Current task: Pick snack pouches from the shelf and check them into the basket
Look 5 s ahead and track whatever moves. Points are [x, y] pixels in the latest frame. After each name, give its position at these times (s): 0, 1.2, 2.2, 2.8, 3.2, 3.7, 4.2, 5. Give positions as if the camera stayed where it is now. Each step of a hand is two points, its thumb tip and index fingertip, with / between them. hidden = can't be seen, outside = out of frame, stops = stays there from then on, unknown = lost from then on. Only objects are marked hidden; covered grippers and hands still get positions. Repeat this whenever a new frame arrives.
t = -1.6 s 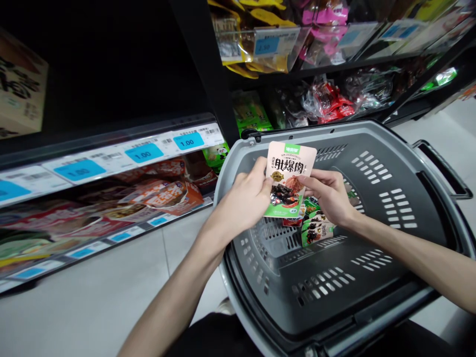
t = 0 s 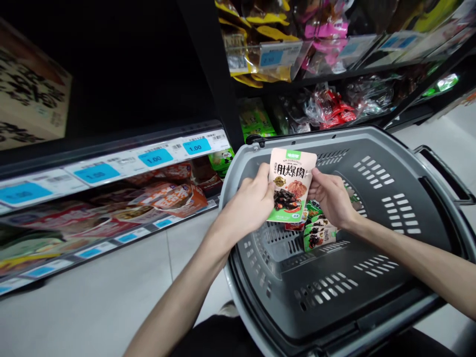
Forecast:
pink and green snack pouch: hidden hidden hidden [315, 241] [315, 241] [315, 237] [316, 234] [294, 247]
left hand: [273, 182]/[274, 183] [281, 160]/[289, 170] [285, 169]/[293, 177] [283, 176]/[285, 179] [278, 182]/[282, 180] [283, 187]/[283, 186] [284, 190]/[281, 188] [291, 231]/[290, 221]

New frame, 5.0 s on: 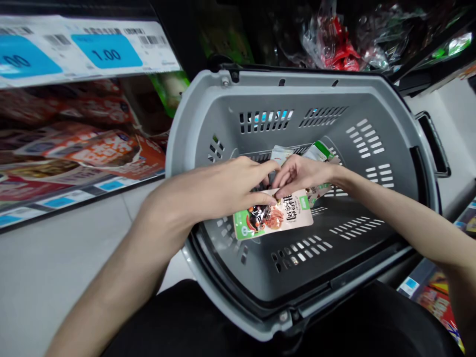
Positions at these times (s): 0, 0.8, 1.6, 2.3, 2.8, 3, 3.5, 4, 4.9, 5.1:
pink and green snack pouch: [274, 214] [270, 136] [273, 144] stops
left hand: [272, 198]/[271, 186] [255, 143]/[259, 118] [261, 156]/[263, 123] [260, 155]/[264, 122] stops
right hand: [280, 200]/[273, 196] [293, 137]/[263, 143] [276, 161]/[273, 144] [275, 160]/[272, 145] [275, 157]/[272, 144] stops

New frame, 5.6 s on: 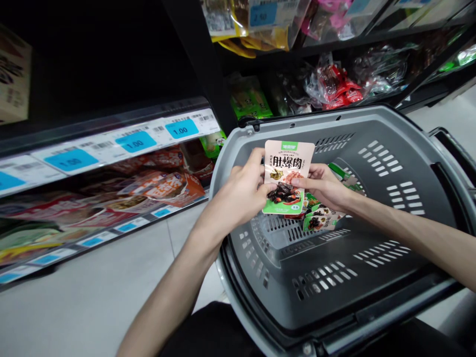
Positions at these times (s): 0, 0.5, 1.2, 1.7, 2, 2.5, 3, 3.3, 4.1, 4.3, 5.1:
left hand: [275, 185]/[278, 158] [281, 181]/[271, 160] [288, 169]/[292, 166] [281, 175]/[282, 164] [281, 175]/[281, 166] [280, 176]/[281, 166] [279, 176]/[278, 168] [277, 177]/[278, 168] stops
right hand: [291, 183]/[288, 176] [294, 175]/[289, 167] [290, 178]/[297, 166] [293, 179]/[296, 176] [293, 179]/[295, 176] [292, 179]/[295, 177] [291, 180]/[293, 176] stops

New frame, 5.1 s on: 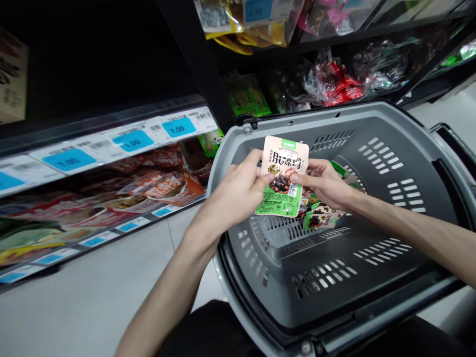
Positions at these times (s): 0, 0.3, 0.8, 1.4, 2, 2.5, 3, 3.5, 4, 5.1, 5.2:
pink and green snack pouch: [282, 177] [283, 177] [283, 177] [283, 176] [281, 176] [281, 176] [281, 176] [281, 176] [281, 177] [286, 170] [289, 169]
left hand: [273, 175]/[274, 166] [272, 175]/[274, 167] [273, 177]/[274, 168] [272, 175]/[273, 167] [270, 175]/[270, 169] [272, 175]/[271, 169] [271, 176]/[270, 169] [271, 176]/[270, 169] [271, 176]/[271, 169] [277, 173]/[272, 157] [276, 170]/[268, 149]
right hand: [289, 179]/[288, 172] [290, 178]/[289, 173] [290, 180]/[296, 177] [289, 179]/[295, 176] [288, 180]/[291, 178] [288, 179]/[290, 175] [288, 179]/[292, 177] [288, 180]/[293, 178] [288, 180]/[293, 178] [291, 174]/[289, 170] [292, 170]/[288, 165]

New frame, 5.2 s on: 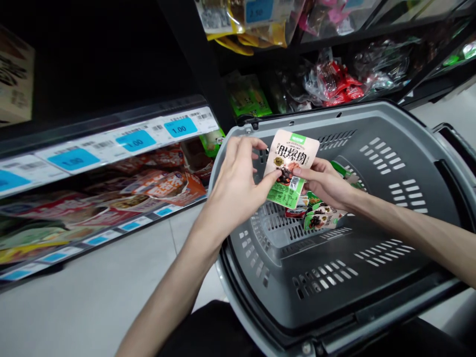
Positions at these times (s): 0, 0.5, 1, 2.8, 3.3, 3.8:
left hand: [277, 170]/[269, 149] [296, 189]/[288, 159] [276, 175]/[286, 151] [254, 130]/[278, 150] [261, 133]/[282, 153] unknown
right hand: [293, 170]/[289, 165] [292, 182]/[294, 165] [296, 152]/[297, 164] unknown

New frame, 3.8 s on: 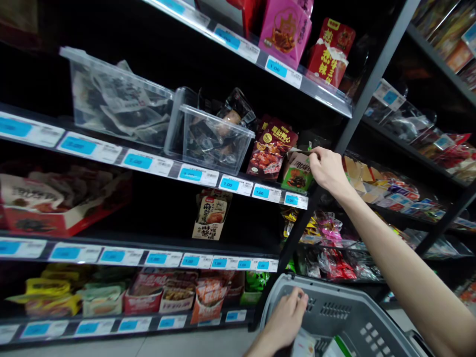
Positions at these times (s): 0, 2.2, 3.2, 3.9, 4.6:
pink and green snack pouch: hidden outside outside [305, 338] [304, 339]
right hand: [312, 153]/[305, 156] outside [315, 331]/[311, 319] [313, 353]/[307, 344] [313, 353]/[307, 346]

